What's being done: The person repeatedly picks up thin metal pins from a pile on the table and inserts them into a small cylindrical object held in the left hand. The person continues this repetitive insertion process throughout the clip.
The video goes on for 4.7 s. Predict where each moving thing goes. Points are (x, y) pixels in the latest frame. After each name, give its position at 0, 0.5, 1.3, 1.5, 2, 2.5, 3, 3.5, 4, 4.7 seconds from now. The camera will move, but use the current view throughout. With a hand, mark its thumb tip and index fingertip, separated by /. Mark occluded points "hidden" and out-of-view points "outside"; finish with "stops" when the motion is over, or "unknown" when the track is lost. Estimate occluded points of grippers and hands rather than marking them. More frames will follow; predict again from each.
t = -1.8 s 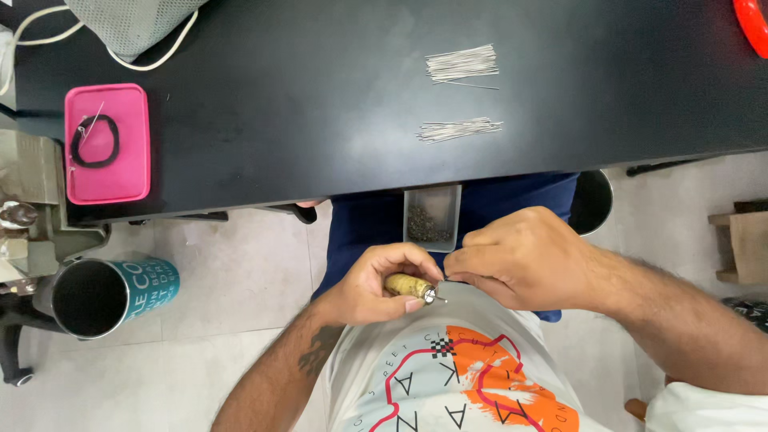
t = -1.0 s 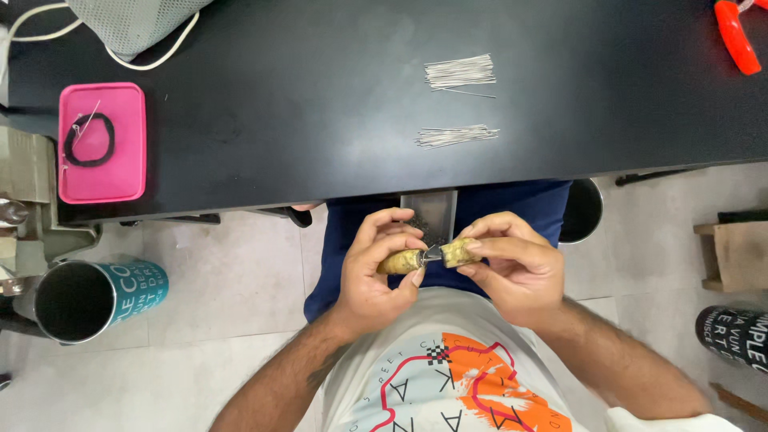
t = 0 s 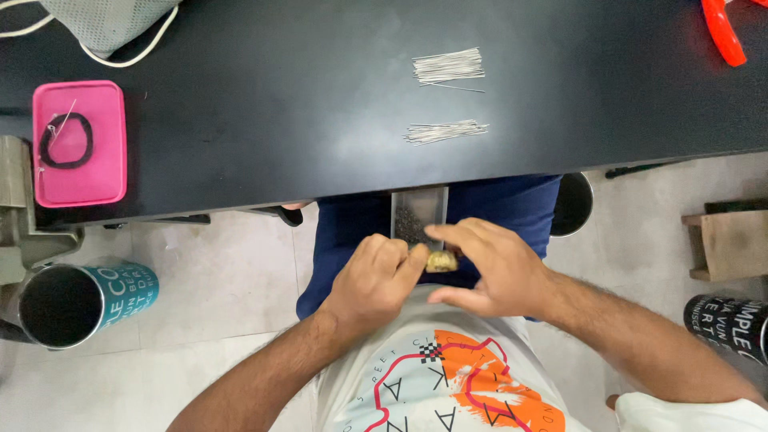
yellowish tool with metal tip: hidden hidden hidden hidden (410, 259) (405, 231) (405, 248) (399, 293) (396, 275) (399, 263)
yellowish winding handle: (442, 260) (435, 250) (441, 249) (436, 244) (444, 240) (496, 159) (492, 129) (490, 179) (488, 238) (455, 254)
thin metal pin: hidden hidden hidden hidden hidden hidden hidden (453, 260) (436, 251) (426, 251)
left hand: (416, 256)/(430, 248) (406, 250)/(420, 241) (408, 249)/(436, 224) (406, 244)/(420, 235) (419, 253)/(416, 218) (419, 230)/(412, 224) (413, 254)/(414, 227) (410, 314)/(426, 278) (411, 296)/(420, 270) (417, 269)/(417, 249)
right hand: (433, 290)/(427, 233) (434, 251)/(428, 240) (444, 224)/(451, 266) (426, 277)/(430, 224) (436, 247)/(438, 235) (472, 169)/(464, 149) (470, 130)/(465, 128) (456, 261)/(442, 273) (458, 262)/(441, 232) (460, 265)/(466, 242)

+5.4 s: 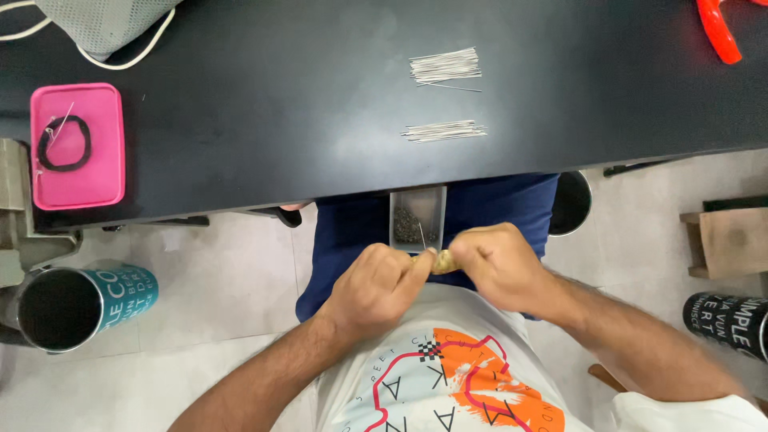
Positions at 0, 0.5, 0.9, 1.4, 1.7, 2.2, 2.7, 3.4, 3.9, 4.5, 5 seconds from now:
yellowish tool with metal tip: hidden hidden hidden hidden hidden (417, 258) (405, 237) (395, 273) (399, 283) (396, 261) (408, 269)
yellowish winding handle: (445, 260) (438, 253) (444, 253) (445, 253) (439, 254) (461, 225) (480, 135) (495, 200) (480, 225) (463, 253) (438, 272)
thin metal pin: hidden hidden hidden hidden hidden hidden hidden hidden (427, 282) (425, 247) hidden
left hand: (419, 268)/(425, 266) (410, 256)/(428, 245) (411, 252)/(437, 228) (413, 252)/(436, 233) (408, 242)/(428, 225) (428, 257)/(419, 235) (416, 241)/(408, 199) (402, 272)/(408, 252) (414, 300)/(421, 278) (413, 265)/(414, 247) (425, 276)/(426, 255)
right hand: (451, 226)/(460, 283) (442, 239)/(447, 265) (445, 230)/(464, 269) (442, 231)/(457, 271) (432, 249)/(438, 238) (456, 233)/(450, 212) (460, 142)/(456, 119) (453, 188)/(450, 187) (444, 273)/(436, 277) (451, 268)/(454, 254) (454, 277)/(448, 281)

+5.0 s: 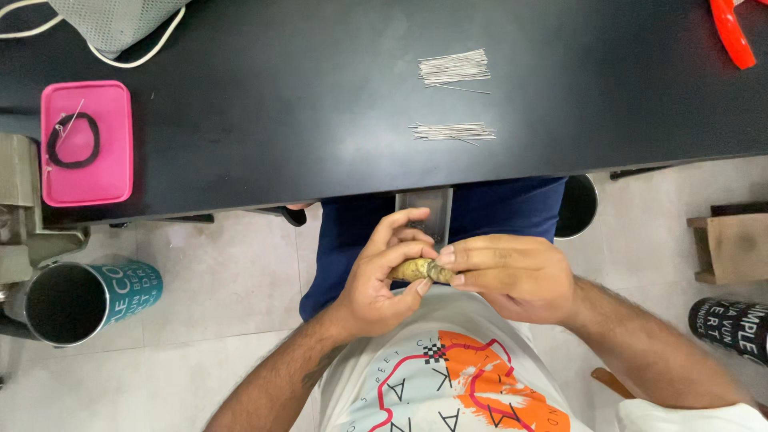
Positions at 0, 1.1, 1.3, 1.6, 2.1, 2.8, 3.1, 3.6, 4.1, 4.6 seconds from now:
yellowish tool with metal tip: (412, 269) hidden hidden hidden hidden (420, 263) (410, 234) (409, 252) (404, 283) (403, 284)
yellowish winding handle: (442, 272) (441, 250) (442, 253) (440, 246) (441, 248) (477, 226) (503, 201) (492, 132) hidden hidden
thin metal pin: hidden hidden hidden hidden hidden hidden hidden hidden (457, 238) (449, 264)
left hand: (429, 276)/(430, 255) (416, 246)/(421, 242) (413, 244)/(429, 219) (410, 248)/(422, 235) (408, 242)/(422, 233) (429, 259)/(426, 249) (421, 233)/(422, 215) (419, 259)/(423, 232) (404, 287)/(419, 261) (408, 297)/(423, 273)
right hand: (458, 277)/(451, 282) (435, 286)/(433, 230) (440, 244)/(450, 254) (434, 277)/(436, 227) (434, 268)/(440, 236) (476, 228)/(460, 208) (478, 209)/(467, 196) (474, 134)/(470, 131) (459, 231)/(456, 235) (461, 268)/(455, 273)

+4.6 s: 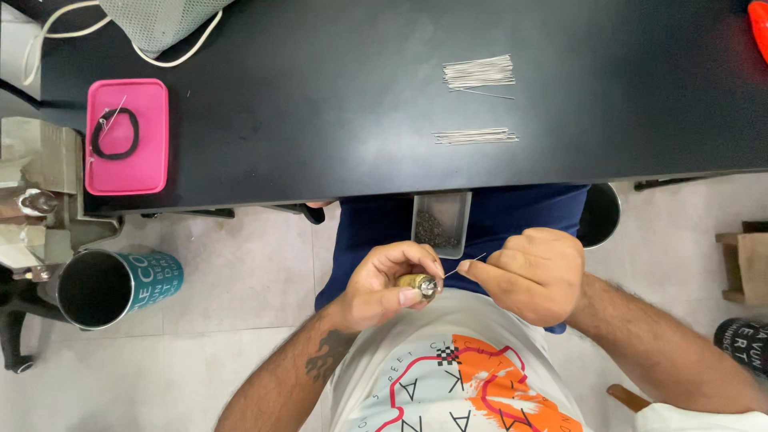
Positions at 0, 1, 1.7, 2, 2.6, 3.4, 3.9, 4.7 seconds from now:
yellowish tool with metal tip: (416, 284) (422, 270) hidden hidden hidden hidden (437, 264) (421, 254)
yellowish winding handle: hidden (466, 269) (464, 272) (458, 262) (459, 264) (457, 265) (481, 234) (508, 141)
thin metal pin: (463, 266) (446, 264) hidden hidden hidden hidden hidden hidden
left hand: (421, 297)/(437, 274) (440, 277)/(441, 256) (435, 267)/(452, 261) (424, 259)/(450, 240) (430, 261)/(452, 237) (423, 249)/(446, 232) (449, 263)/(443, 245) (433, 261)/(435, 236)
right hand: (474, 271)/(469, 276) (484, 271)/(483, 270) (462, 257)/(473, 284) (458, 260)/(471, 261) (459, 241)/(467, 282) (453, 250)/(464, 261) (476, 242)/(472, 221) (490, 140)/(489, 137)

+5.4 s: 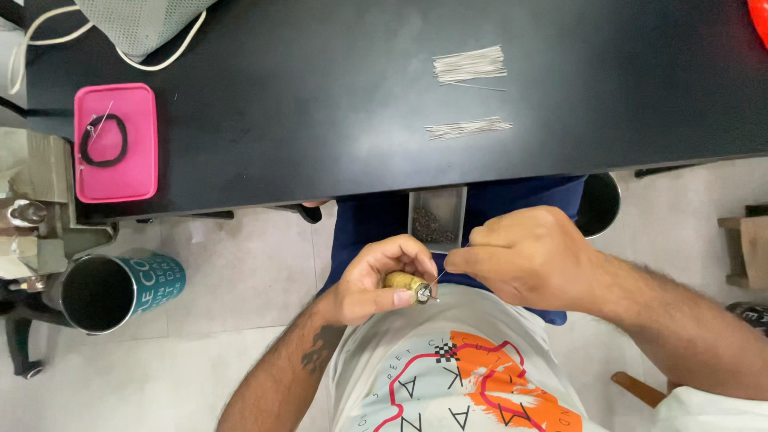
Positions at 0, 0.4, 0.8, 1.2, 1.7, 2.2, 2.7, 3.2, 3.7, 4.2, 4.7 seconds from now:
yellowish tool with metal tip: (408, 284) (409, 280) (400, 258) (410, 262) (432, 271) hidden hidden hidden (424, 252) (434, 246) (414, 243)
yellowish winding handle: (488, 180) (480, 214) (473, 244) (466, 254) (462, 268) (449, 254) (448, 256) (454, 254) (456, 255) (509, 212) (497, 131)
thin metal pin: (443, 274) (443, 273) (426, 241) (435, 253) (441, 244) (431, 276) hidden hidden hidden hidden hidden
left hand: (413, 290)/(429, 263) (422, 296)/(433, 272) (420, 264)/(417, 243) (427, 268)/(426, 248) (436, 273)/(432, 258) (419, 251)/(437, 227) (417, 246)/(435, 223) (423, 247)/(440, 219) (423, 244)/(451, 226) (437, 244)/(437, 234) (422, 246)/(424, 225)
right hand: (459, 253)/(451, 265) (458, 264)/(452, 265) (466, 256)/(459, 239) (468, 264)/(477, 239) (466, 234)/(477, 288) (454, 257)/(456, 238) (450, 256)/(453, 243) (454, 239)/(462, 265) (452, 229)/(462, 273) (509, 218)/(490, 189) (480, 134)/(476, 128)

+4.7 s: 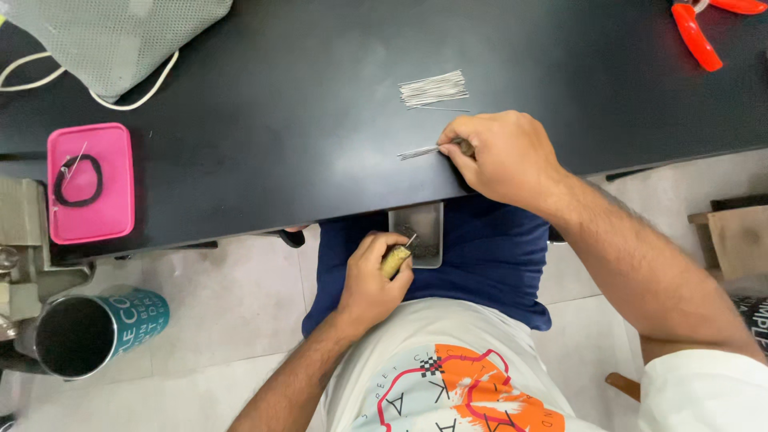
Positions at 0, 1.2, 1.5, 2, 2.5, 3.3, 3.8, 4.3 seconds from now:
yellowish tool with metal tip: (396, 258) (387, 288) (385, 275) (397, 280) (407, 284) hidden hidden hidden
yellowish winding handle: (464, 146) (470, 238) (452, 258) (434, 277) (446, 278) (430, 260) (428, 261) (433, 264)
thin metal pin: hidden (422, 251) (415, 259) (418, 273) (421, 260) (417, 280) hidden hidden
left hand: (405, 260)/(404, 239) (403, 305)/(410, 277) (405, 282)/(402, 262) (414, 286)/(414, 265) (421, 291)/(419, 292) (404, 261)/(411, 251) (398, 259)/(412, 241) (394, 257)/(417, 234)
right hand: (449, 150)/(445, 144) (452, 270)/(438, 233) (442, 272)/(442, 256) (447, 278)/(445, 277) (444, 239)/(477, 298) (435, 262)/(439, 249) (431, 260)/(435, 243) (429, 253)/(443, 261)

